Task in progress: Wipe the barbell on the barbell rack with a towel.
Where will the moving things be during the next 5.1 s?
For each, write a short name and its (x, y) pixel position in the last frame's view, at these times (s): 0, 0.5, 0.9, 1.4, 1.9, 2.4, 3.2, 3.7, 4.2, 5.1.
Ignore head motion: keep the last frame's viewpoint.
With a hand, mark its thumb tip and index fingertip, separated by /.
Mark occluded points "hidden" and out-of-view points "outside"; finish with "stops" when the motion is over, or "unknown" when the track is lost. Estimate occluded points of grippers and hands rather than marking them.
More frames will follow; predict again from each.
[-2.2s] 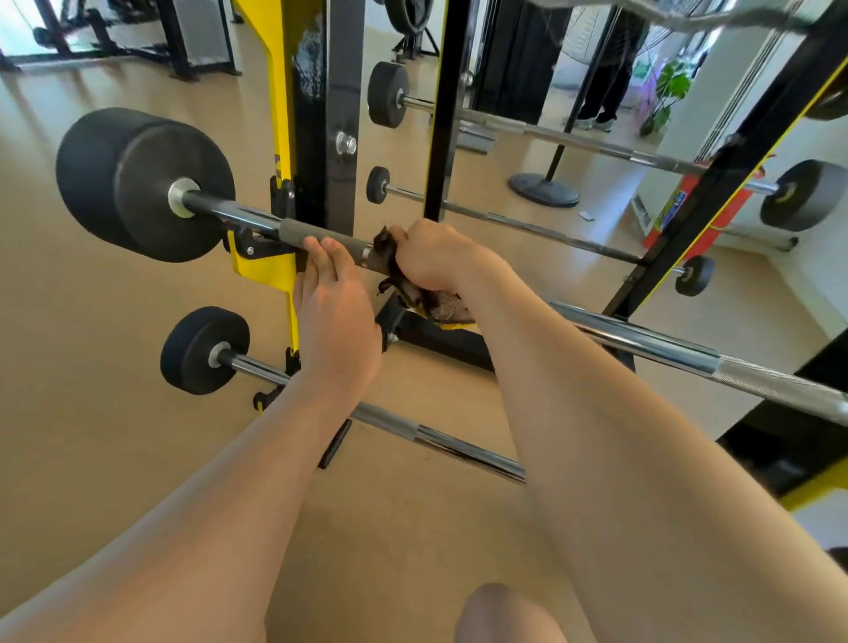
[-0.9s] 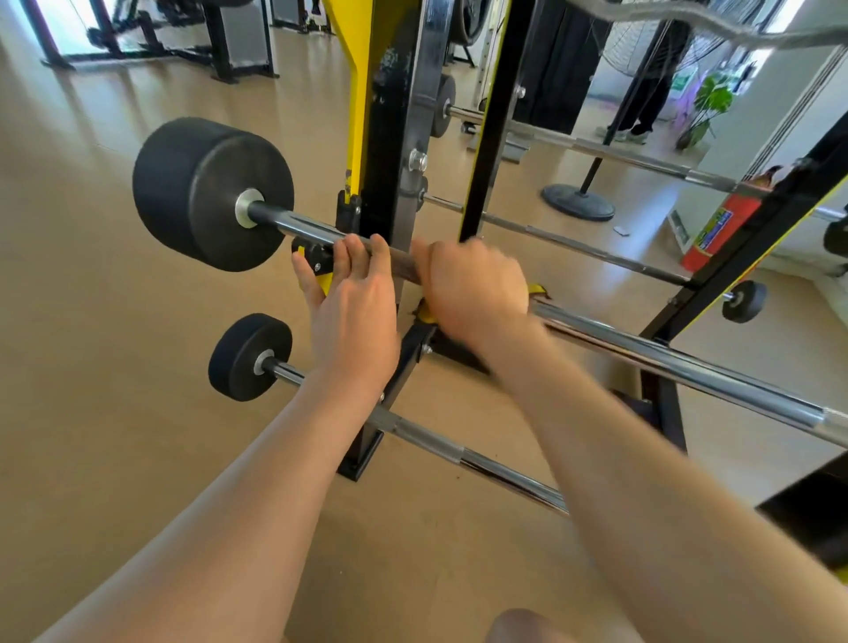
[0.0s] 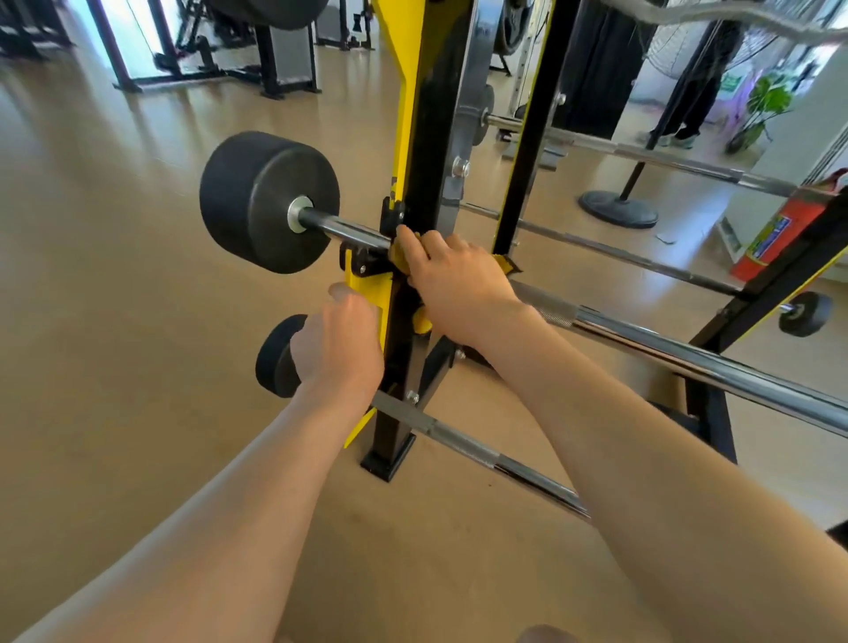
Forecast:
yellow towel with dark trim: (437, 281) (500, 292) (432, 427) (486, 470) (523, 486) (476, 488) (558, 519) (476, 472) (385, 426) (380, 414)
left hand: (359, 318)/(343, 301) (396, 349)/(404, 350) (480, 339)/(472, 367) (468, 421)/(459, 428) (451, 441)/(477, 426) (454, 442)/(467, 443) (508, 455)/(517, 448) (447, 432)/(457, 419) (334, 428)/(333, 410) (335, 432)/(338, 425)
right hand: (425, 287)/(410, 224) (424, 264)/(432, 245) (455, 385)/(431, 370) (519, 427)/(515, 434) (560, 463)/(564, 452) (475, 456)/(478, 445) (567, 515)/(571, 501) (469, 458)/(490, 451) (373, 394)/(400, 416) (386, 405)/(398, 400)

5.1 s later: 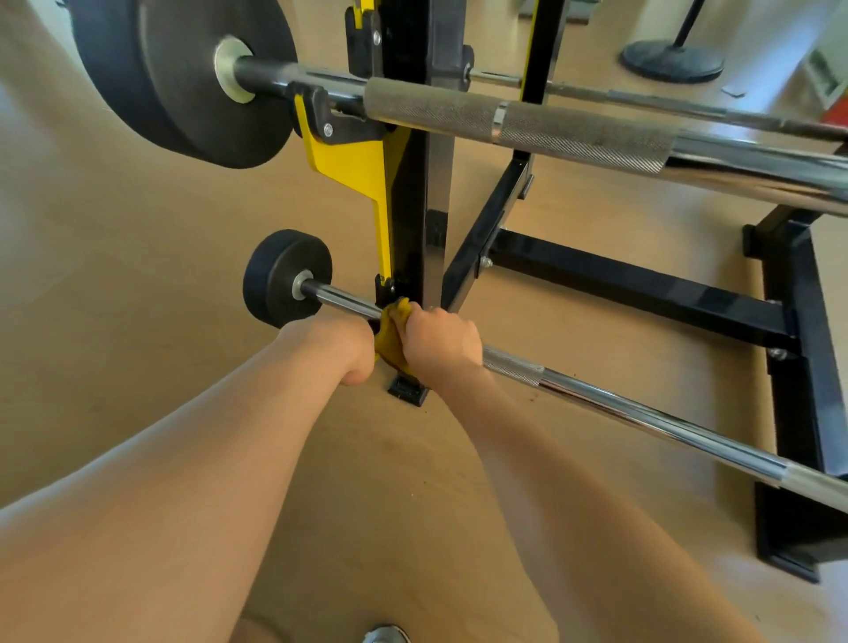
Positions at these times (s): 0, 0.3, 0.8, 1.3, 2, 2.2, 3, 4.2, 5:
yellow towel with dark trim: (396, 337) (545, 386) (627, 454) (844, 507) outside (796, 472) (804, 485) outside (783, 507)
left hand: (342, 363)/(346, 354) (421, 342)/(428, 340) (625, 405)/(637, 406) (720, 440)/(743, 462) (722, 466)/(713, 457) (737, 468)/(736, 460) (726, 471)/(723, 452) (757, 482)/(724, 455) (734, 475)/(729, 459)
right hand: (402, 326)/(416, 319) (551, 395)/(560, 372) (616, 417)/(622, 410) outside outside (821, 498)/(791, 483) (815, 479)/(843, 476) outside (804, 493)/(787, 469)

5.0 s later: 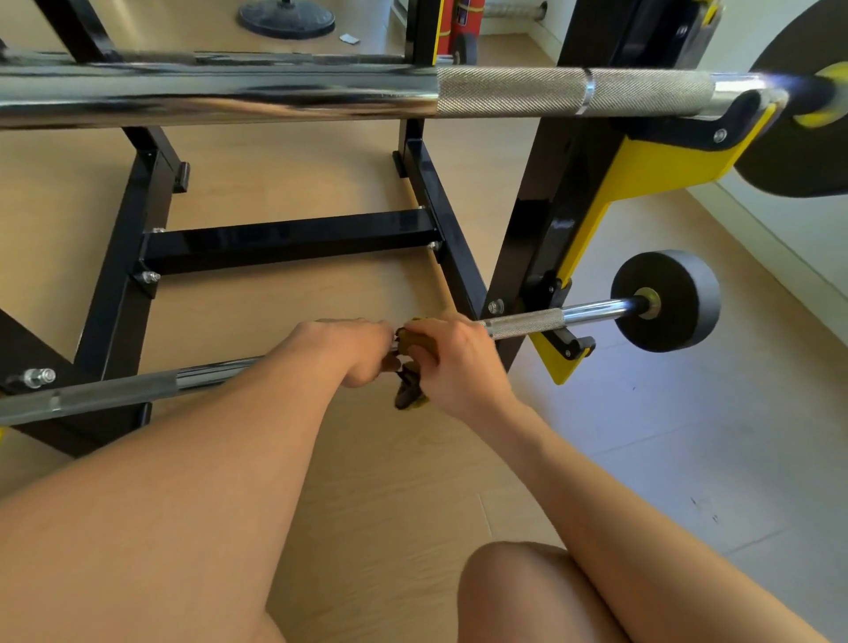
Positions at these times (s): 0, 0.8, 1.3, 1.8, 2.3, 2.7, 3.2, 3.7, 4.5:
yellow towel with dark trim: (412, 370) (492, 345) (486, 363) (440, 364) (319, 375) (129, 401) (153, 393) (174, 386) (64, 401)
left hand: (383, 365)/(381, 354) (396, 362)/(383, 354) (390, 363)/(382, 358) (397, 361)/(384, 355) (232, 351)/(257, 336) (7, 412)/outside outside/(35, 417) outside/(9, 416) outside
right hand: (418, 352)/(404, 340) (510, 326)/(506, 326) (497, 337)/(503, 328) (443, 337)/(450, 340) (325, 352)/(329, 345) (128, 401)/(102, 379) (45, 420)/(42, 380) (166, 390)/(180, 373) (94, 403)/(103, 400)

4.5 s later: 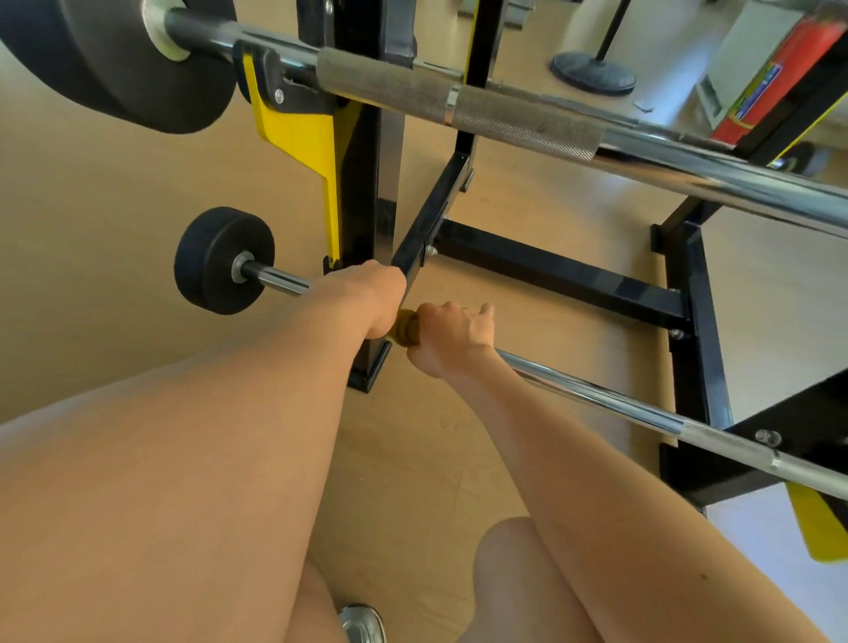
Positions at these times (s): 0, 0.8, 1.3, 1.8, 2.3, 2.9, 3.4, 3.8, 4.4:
yellow towel with dark trim: (409, 329) (426, 329) (369, 318) (355, 308) (399, 334) (472, 338) (492, 373) (491, 370) (599, 330)
left hand: (373, 312)/(384, 310) (306, 339)/(314, 319) unknown
right hand: (424, 339)/(429, 340) (410, 321)/(429, 323) (362, 330)/(360, 295) (341, 317)/(353, 295) (419, 348)/(419, 336) (410, 347)/(406, 316) (508, 378)/(509, 369) (490, 372)/(495, 359) (595, 356)/(596, 345)

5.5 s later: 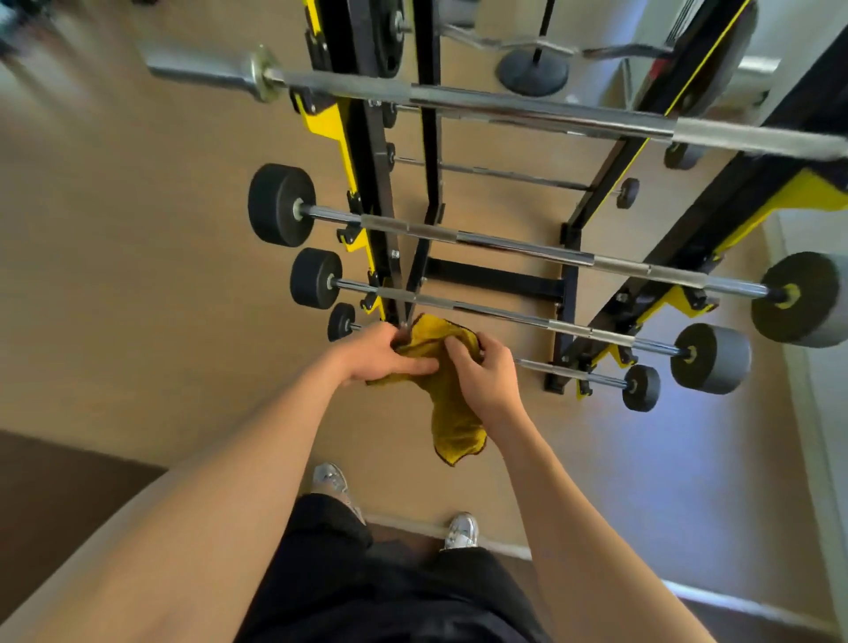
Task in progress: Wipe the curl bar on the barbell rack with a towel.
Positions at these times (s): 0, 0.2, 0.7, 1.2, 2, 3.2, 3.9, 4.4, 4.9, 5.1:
yellow towel with dark trim: (445, 384) (379, 359) (158, 280) (126, 148) (167, 3) outside outside outside (675, 24) (681, 29)
left hand: (438, 361)/(421, 360) (346, 342)/(338, 335) (151, 235)/(158, 233) (112, 136)/(111, 122) outside outside outside outside/(607, 5) (714, 3)/(710, 12) (697, 16)/(694, 27)
right hand: (452, 335)/(451, 343) (393, 315)/(401, 315) (184, 247)/(178, 261) (156, 137)/(151, 155) outside outside outside outside (654, 37)/(645, 49) (671, 31)/(667, 42)

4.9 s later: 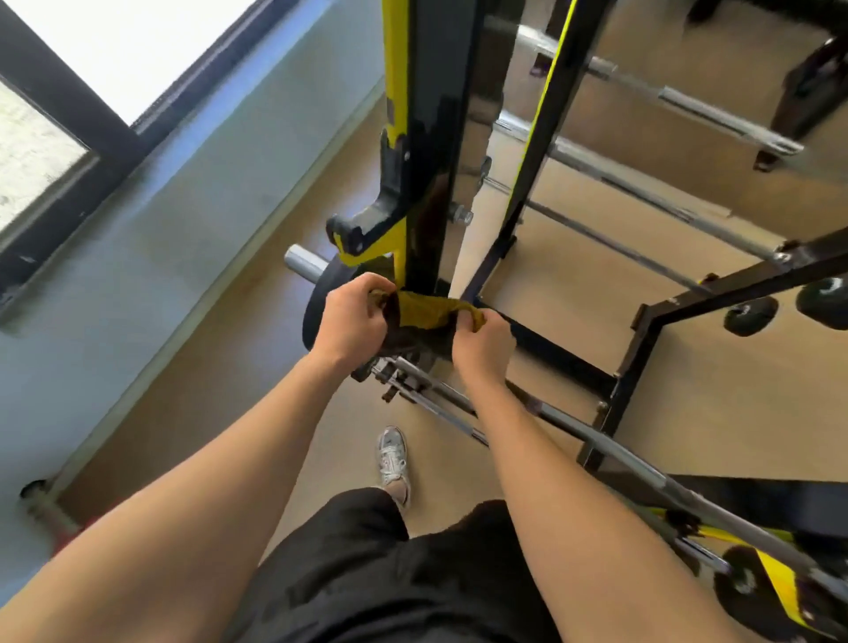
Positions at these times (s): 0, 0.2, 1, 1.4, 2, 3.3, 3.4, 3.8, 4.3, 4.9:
yellow towel with dark trim: (424, 320) (406, 319) (484, 378) (484, 400) (606, 481) (565, 447) (588, 463) (646, 500) (564, 450) (641, 478)
left hand: (374, 300)/(393, 284) (374, 326)/(397, 303) (487, 368)/(505, 352) (458, 371)/(480, 343) (499, 384)/(513, 383) (516, 404)/(522, 388) (519, 401)/(525, 390) (525, 401)/(528, 393) (534, 412)/(534, 395) (617, 468)/(625, 460)
right hand: (467, 309)/(472, 314) (413, 333)/(431, 315) (496, 402)/(499, 376) (475, 396)/(487, 357) (591, 451)/(598, 444) (526, 423)/(558, 431) (552, 435)/(572, 439) (592, 461)/(619, 479) (534, 423)/(545, 428) (642, 497)/(646, 463)

